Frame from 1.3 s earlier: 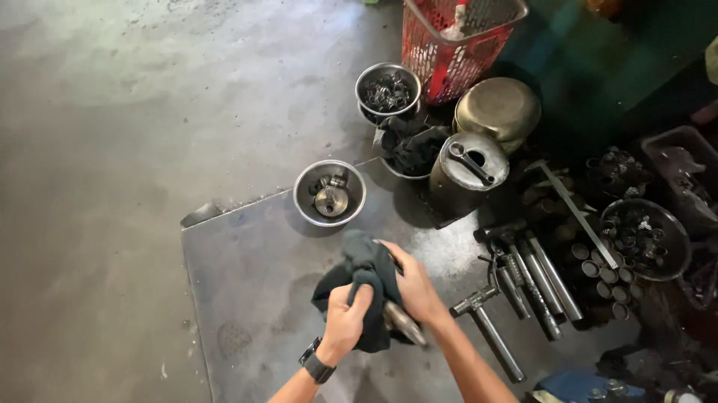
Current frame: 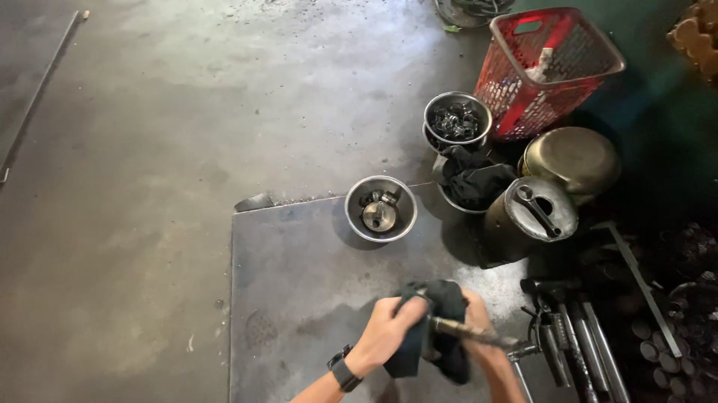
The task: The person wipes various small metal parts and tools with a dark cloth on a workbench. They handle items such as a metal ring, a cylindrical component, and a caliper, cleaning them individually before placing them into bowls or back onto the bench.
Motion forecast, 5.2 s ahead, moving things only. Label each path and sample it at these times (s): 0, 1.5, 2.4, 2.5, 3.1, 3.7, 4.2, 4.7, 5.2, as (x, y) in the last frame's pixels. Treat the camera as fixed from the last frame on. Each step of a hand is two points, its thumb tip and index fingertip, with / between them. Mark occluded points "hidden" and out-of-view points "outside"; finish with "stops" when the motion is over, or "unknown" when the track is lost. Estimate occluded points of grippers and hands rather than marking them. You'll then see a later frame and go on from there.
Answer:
dark cloth: (432, 325) (425, 301) (450, 321) (423, 321) (430, 340) (421, 326) (453, 303) (421, 354) (423, 318)
metal crankshaft half (disc with shaft): (443, 325) (344, 272) (420, 318) (428, 314) (447, 342) (448, 313) (450, 314) (404, 303) (390, 303)
left hand: (416, 303)/(419, 318) (317, 267)/(338, 260) (408, 330)/(407, 302) (405, 340)/(413, 310) (423, 326)/(430, 302) (435, 320)/(436, 290) (463, 353)/(447, 288) (406, 311)/(410, 280) (390, 308)/(390, 262)
right hand: (441, 303)/(438, 296) (559, 314)/(570, 307) (481, 323)/(469, 314) (438, 325)/(429, 313) (437, 350)/(431, 340) (439, 341)/(442, 324) (452, 341)/(460, 327) (432, 349)/(429, 352) (453, 330)/(446, 323)

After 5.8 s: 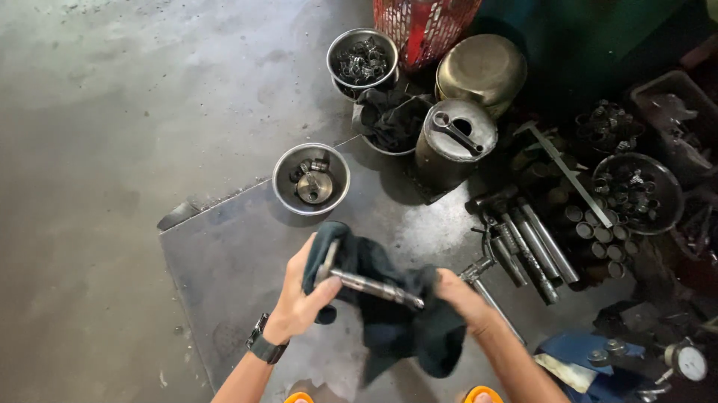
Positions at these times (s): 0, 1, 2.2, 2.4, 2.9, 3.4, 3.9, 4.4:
dark cloth: (393, 308) (442, 272) (358, 275) (384, 298) (390, 278) (354, 275) (354, 311) (354, 282)
metal crankshaft half (disc with shaft): (348, 278) (346, 254) (369, 246) (380, 263) (340, 248) (343, 257) (385, 286) (372, 292)
left hand: (338, 280)/(337, 240) (317, 256)/(338, 251) (367, 249)/(365, 233) (357, 239)/(380, 241) (330, 241)/(339, 251) (343, 252)/(349, 260) (388, 282)/(373, 277) (375, 289)/(361, 281)
right hand: (429, 290)/(416, 283) (491, 243)/(464, 241) (394, 248)/(387, 244) (394, 241)/(388, 240) (423, 254)/(416, 258) (362, 306)/(368, 252) (401, 299)/(390, 265) (395, 307)/(388, 264)

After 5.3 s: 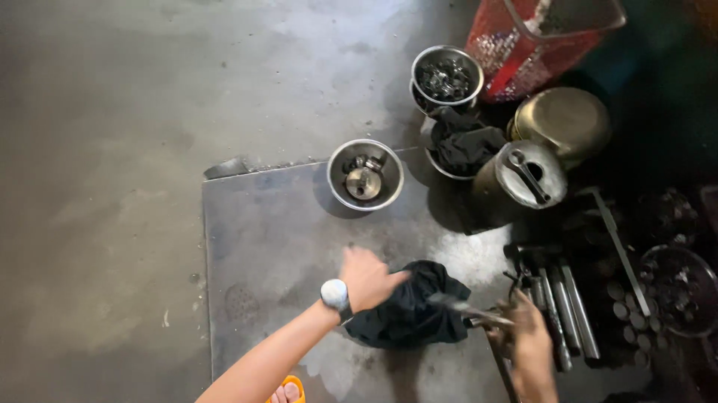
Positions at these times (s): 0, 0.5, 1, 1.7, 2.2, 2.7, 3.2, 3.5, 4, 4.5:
dark cloth: (409, 306) (409, 306) (409, 306) (393, 275) (410, 297) (473, 224) (466, 132) (464, 144) (433, 143) (433, 143)
metal crankshaft half (disc with shaft): (494, 319) (429, 246) (347, 173) (360, 179) stops
left hand: (413, 284)/(400, 282) (420, 238)/(424, 227) (345, 162)/(339, 159) (352, 187)/(346, 170) (373, 301)/(375, 281) (441, 228)/(439, 203) (459, 149)/(448, 127) (452, 171)/(450, 141) (434, 236)/(437, 218) (398, 253)/(402, 236)
right hand: (521, 308)/(515, 291) (476, 230)/(441, 226) (407, 318)/(403, 308) (397, 327)/(399, 316) (420, 305)/(418, 300) (475, 322)/(468, 314) unknown

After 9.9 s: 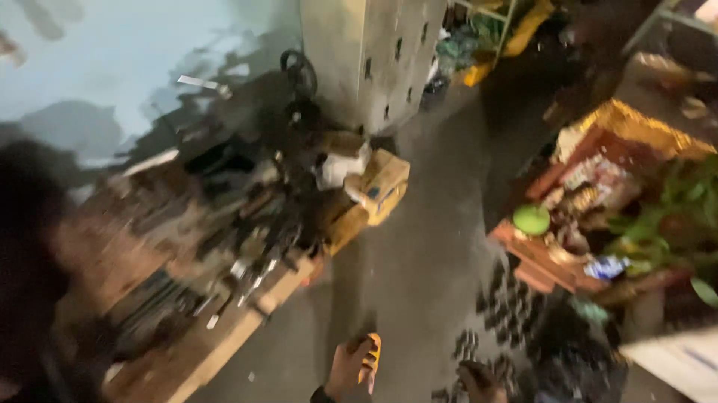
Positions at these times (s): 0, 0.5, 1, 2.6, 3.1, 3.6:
left hand: (370, 342)/(376, 346) (381, 308)/(382, 307) (422, 327)/(421, 324) unknown

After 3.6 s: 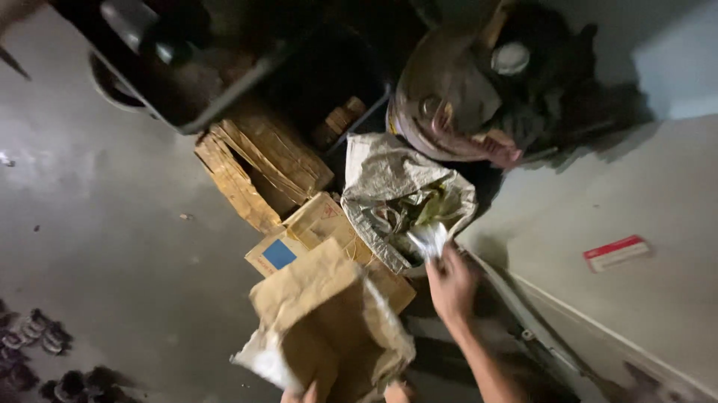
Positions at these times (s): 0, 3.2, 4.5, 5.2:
small clear plastic packet: (427, 240) outside outside outside
right hand: (429, 259)/(435, 250) (185, 376)/(184, 367) outside outside

